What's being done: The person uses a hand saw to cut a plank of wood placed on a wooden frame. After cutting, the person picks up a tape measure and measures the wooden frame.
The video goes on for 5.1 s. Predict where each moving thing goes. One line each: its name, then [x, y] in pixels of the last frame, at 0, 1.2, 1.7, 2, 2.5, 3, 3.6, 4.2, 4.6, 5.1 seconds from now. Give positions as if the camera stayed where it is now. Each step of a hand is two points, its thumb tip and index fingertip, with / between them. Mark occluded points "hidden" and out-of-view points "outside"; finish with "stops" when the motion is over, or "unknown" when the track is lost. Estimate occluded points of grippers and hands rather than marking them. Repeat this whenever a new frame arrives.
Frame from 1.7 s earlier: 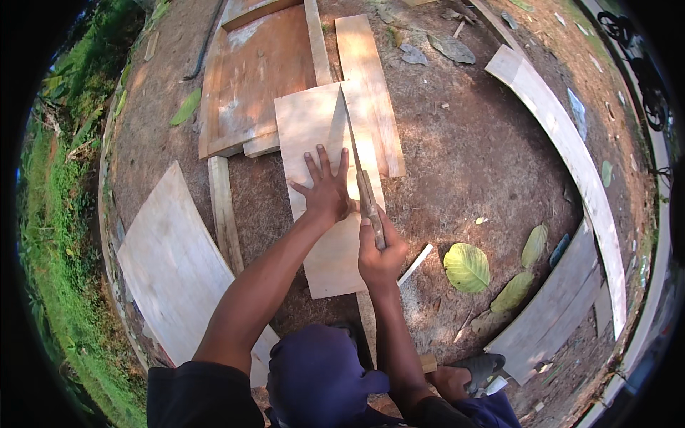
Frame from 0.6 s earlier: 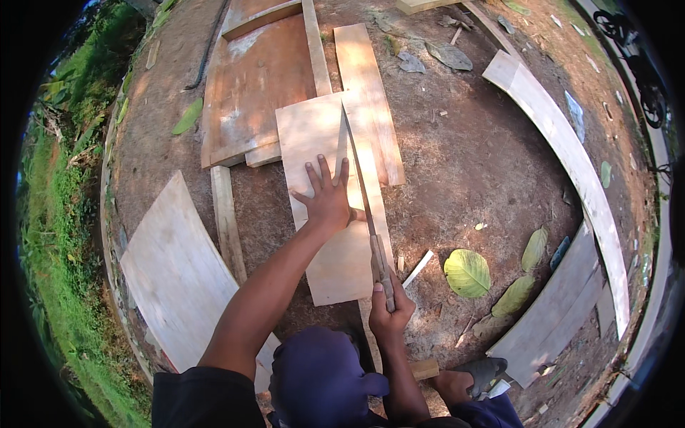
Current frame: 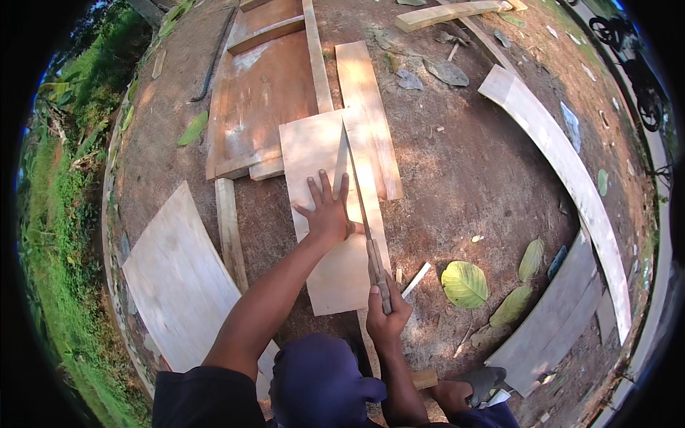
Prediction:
hand saw with wooden handle: [367, 228] [369, 222] [375, 241] [360, 180] [364, 177] [359, 194] [360, 182] [364, 179] [360, 209] [366, 222]
right hand: [372, 281]/[384, 262] [373, 274]/[383, 258] [382, 298]/[391, 281] [364, 231]/[372, 219] [364, 227]/[377, 212] [364, 246]/[374, 230] [365, 235]/[377, 220] [362, 230]/[373, 214] [367, 258]/[377, 243] [371, 274]/[381, 258]

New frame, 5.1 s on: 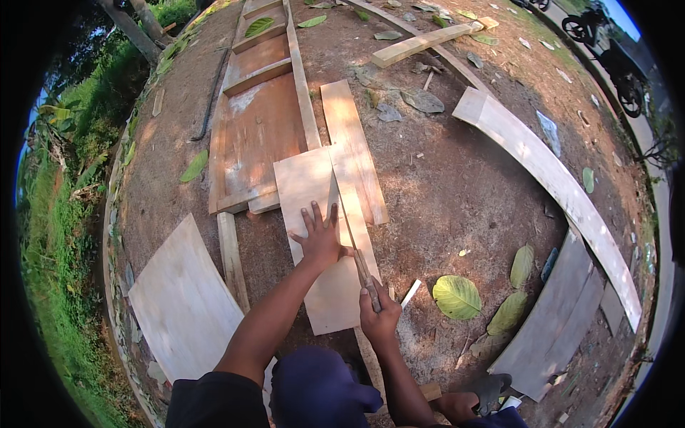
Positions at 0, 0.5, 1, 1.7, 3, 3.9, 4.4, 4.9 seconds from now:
hand saw with wooden handle: [354, 244] [349, 207] [345, 184] [340, 185] [348, 223] [359, 253] [363, 255] [360, 260]
light rectangular plywood board: [323, 236] [319, 234] [322, 212] [321, 212] [323, 212] hidden hidden hidden
left hand: [355, 256]/[330, 205] [353, 254]/[326, 219] [356, 262]/[337, 222] [353, 262]/[342, 219] [358, 270]/[342, 221] unknown
right hand: [362, 291]/[371, 276] [358, 245]/[364, 236] [350, 218]/[355, 211] [347, 218]/[353, 212] [354, 271]/[364, 255] [368, 303]/[377, 287] stops

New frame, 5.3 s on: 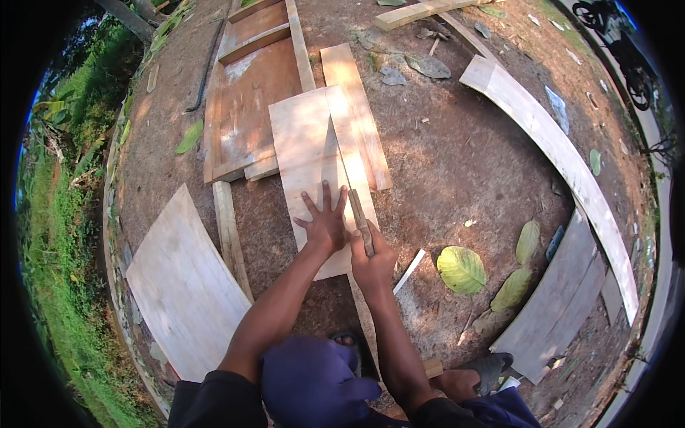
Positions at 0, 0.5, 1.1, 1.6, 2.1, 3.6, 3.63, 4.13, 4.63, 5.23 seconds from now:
hand saw with wooden handle: [351, 188] [352, 177] [354, 195] [354, 189] [353, 185] [350, 182] [352, 182] [345, 153] [341, 143] [345, 151]
light rectangular plywood board: [322, 179] [323, 176] [321, 179] [323, 179] [321, 176] [324, 184] [326, 183] [321, 162] [318, 152] [319, 150]
right hand: [358, 236]/[369, 222] [358, 227]/[367, 214] [360, 243]/[369, 229] [360, 238]/[367, 226] [358, 232]/[367, 218] [354, 225]/[364, 212] [354, 220]/[363, 207] [348, 191]/[358, 181] [345, 178]/[351, 170] [348, 188]/[354, 180]

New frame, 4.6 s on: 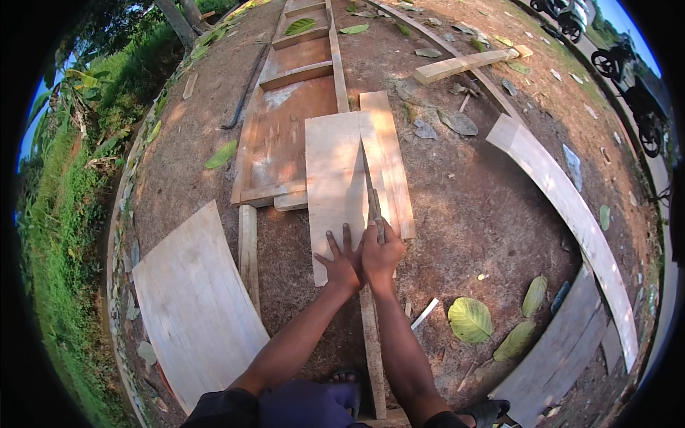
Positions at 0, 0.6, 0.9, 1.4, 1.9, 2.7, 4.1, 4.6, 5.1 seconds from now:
hand saw with wooden handle: [372, 189] [376, 198] [380, 228] [381, 258] [377, 221] [384, 258] [385, 220] [373, 225] [379, 226]
right hand: [373, 223]/[378, 217] [375, 233]/[380, 227] [382, 271]/[389, 260] [385, 313]/[395, 299] [378, 263]/[387, 250] [385, 313]/[395, 299] [383, 259]/[391, 249] [377, 268]/[388, 255] [375, 272]/[389, 257]

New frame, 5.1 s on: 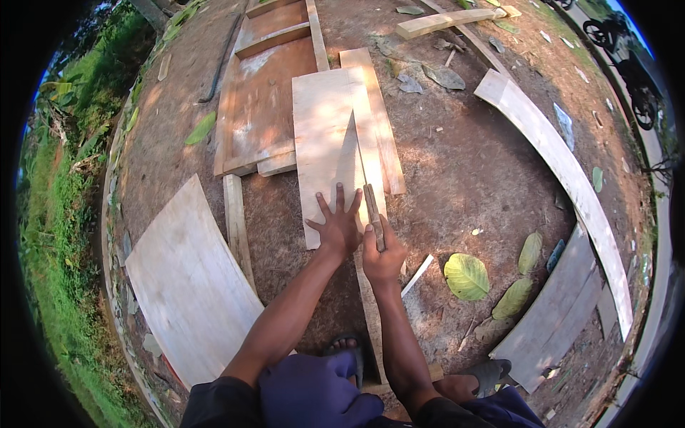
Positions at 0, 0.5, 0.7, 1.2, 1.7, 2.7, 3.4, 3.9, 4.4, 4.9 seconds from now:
hand saw with wooden handle: [367, 183] [365, 182] [364, 183] [365, 182] [375, 224] [364, 180] [376, 230] [376, 225] stops
right hand: [367, 231]/[380, 215] [370, 228]/[380, 214] [370, 228]/[381, 214] [367, 226]/[377, 213] [382, 285]/[393, 268] [367, 223]/[376, 211] [382, 283]/[393, 268] [382, 274]/[391, 259] stops

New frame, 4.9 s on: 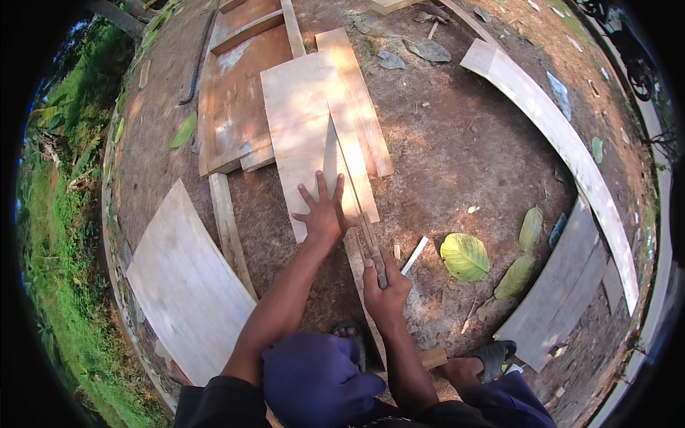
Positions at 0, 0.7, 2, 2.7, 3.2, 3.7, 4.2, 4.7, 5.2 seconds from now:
hand saw with wooden handle: [360, 205] [355, 188] [347, 165] [335, 134] [337, 140] [359, 195] [358, 207] [358, 213] [358, 216]
light rectangular plywood board: [316, 142] [317, 141] [312, 144] [305, 120] stops
left hand: [359, 225]/[340, 176] [357, 222]/[340, 176] [350, 209]/[335, 174] [336, 179]/[315, 130] stops
right hand: [369, 259]/[380, 245] [363, 235]/[373, 221] [355, 203]/[363, 194] [344, 171]/[353, 160] [347, 178]/[355, 167] [374, 256]/[382, 238] [369, 268]/[377, 249] stops

